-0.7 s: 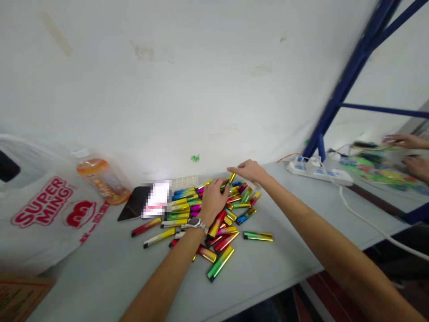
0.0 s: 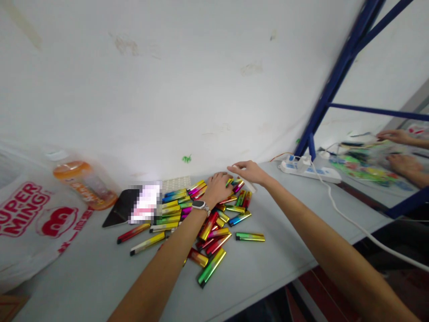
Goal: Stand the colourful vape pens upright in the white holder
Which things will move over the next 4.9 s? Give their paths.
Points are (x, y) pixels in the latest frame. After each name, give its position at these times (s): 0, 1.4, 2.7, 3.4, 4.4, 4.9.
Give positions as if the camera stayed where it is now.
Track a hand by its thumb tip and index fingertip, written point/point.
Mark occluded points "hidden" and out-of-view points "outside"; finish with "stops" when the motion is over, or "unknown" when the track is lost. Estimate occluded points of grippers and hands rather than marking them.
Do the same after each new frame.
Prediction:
white slotted plastic holder: hidden (210, 170) hidden (200, 180) stops
left hand: (232, 184)/(233, 179) (216, 189)/(210, 188) (197, 193)/(195, 196) (205, 203)/(204, 194) (206, 193)/(201, 190) (202, 193)/(201, 192)

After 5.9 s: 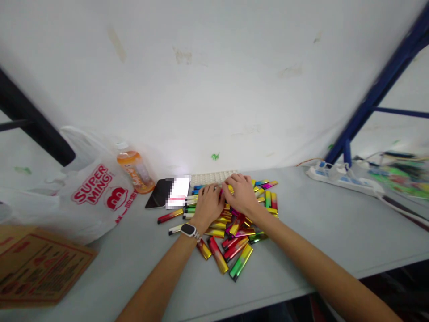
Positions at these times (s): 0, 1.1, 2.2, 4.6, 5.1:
red and gold vape pen: hidden (227, 190) (218, 197) (217, 197) (216, 167)
left hand: (224, 194)/(223, 190) (212, 191)/(215, 190) (215, 184)/(219, 203) unknown
right hand: (225, 183)/(226, 187) (227, 195)/(226, 191) (226, 195)/(225, 198) (222, 188)/(222, 185) (216, 165)/(215, 164)

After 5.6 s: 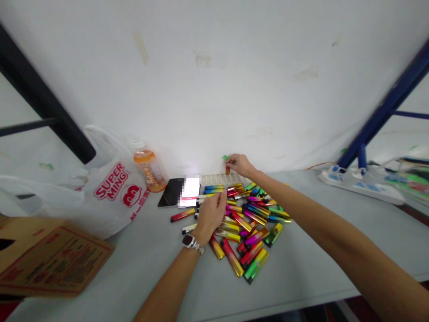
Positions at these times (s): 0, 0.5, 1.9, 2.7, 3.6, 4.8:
red and gold vape pen: hidden hidden (249, 186) (252, 195) (249, 196) (234, 188)
left hand: (225, 192)/(225, 208) (224, 193)/(227, 209) (223, 190)/(228, 205) (229, 193)/(228, 207) (230, 193)/(228, 207) (232, 189)/(231, 186)
right hand: (229, 165)/(226, 165) (229, 166)/(226, 166) (249, 174)/(246, 173) (242, 192)/(245, 202) (239, 193)/(241, 201) (241, 188)/(236, 183)

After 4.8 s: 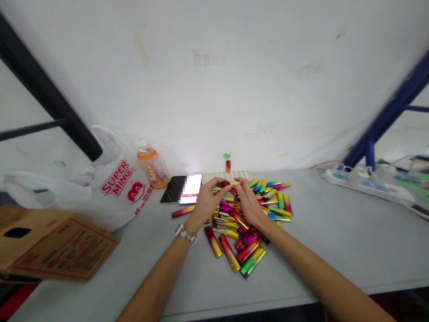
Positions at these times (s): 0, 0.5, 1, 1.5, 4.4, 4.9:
red and gold vape pen: (232, 186) (203, 169) stops
left hand: (229, 187)/(229, 183) (204, 168)/(207, 167) (206, 166)/(208, 166) (206, 167)/(206, 165) (230, 198)/(236, 199) (238, 188)/(237, 185)
right hand: (238, 186)/(234, 181) (238, 185)/(232, 186) (238, 185)/(232, 190) (220, 197)/(218, 197) unknown

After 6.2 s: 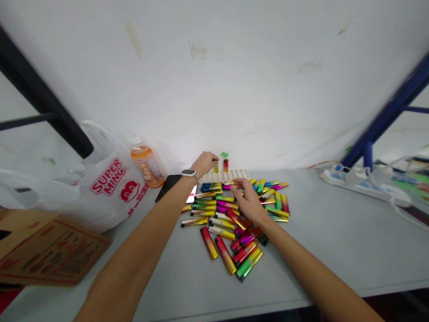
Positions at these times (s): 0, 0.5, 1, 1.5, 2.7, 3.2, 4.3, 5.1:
green and gold vape pen: hidden hidden hidden (224, 189) (249, 191) (246, 194) (246, 194) (225, 187)
left hand: (217, 162)/(220, 163) (217, 164)/(219, 167) (215, 168)/(219, 163) (208, 176)/(212, 174) (229, 193)/(231, 196) (229, 194)/(232, 197) (229, 194)/(231, 199) (225, 183)/(224, 181)
right hand: (233, 187)/(233, 182) (232, 194)/(230, 192) (227, 200)/(225, 198) (230, 199)/(232, 197) (248, 178)/(246, 197) (246, 181)/(244, 198) (244, 183)/(243, 200) (228, 194)/(228, 187)

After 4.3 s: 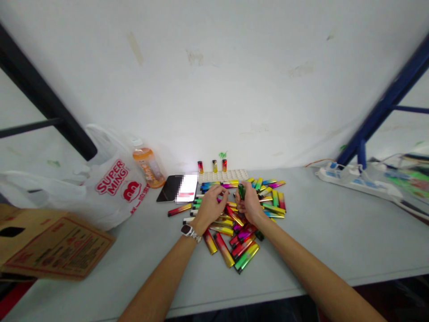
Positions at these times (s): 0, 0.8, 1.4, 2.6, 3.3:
green and gold vape pen: (242, 191) (223, 185) (209, 166) stops
left hand: (227, 192)/(228, 197) (223, 181)/(222, 180) (210, 165)/(212, 163) (206, 167)/(211, 164) (199, 191)/(202, 193)
right hand: (241, 181)/(240, 197) (226, 191)/(226, 185) (228, 192)/(226, 193) (228, 192)/(227, 197) (221, 192)/(220, 193)

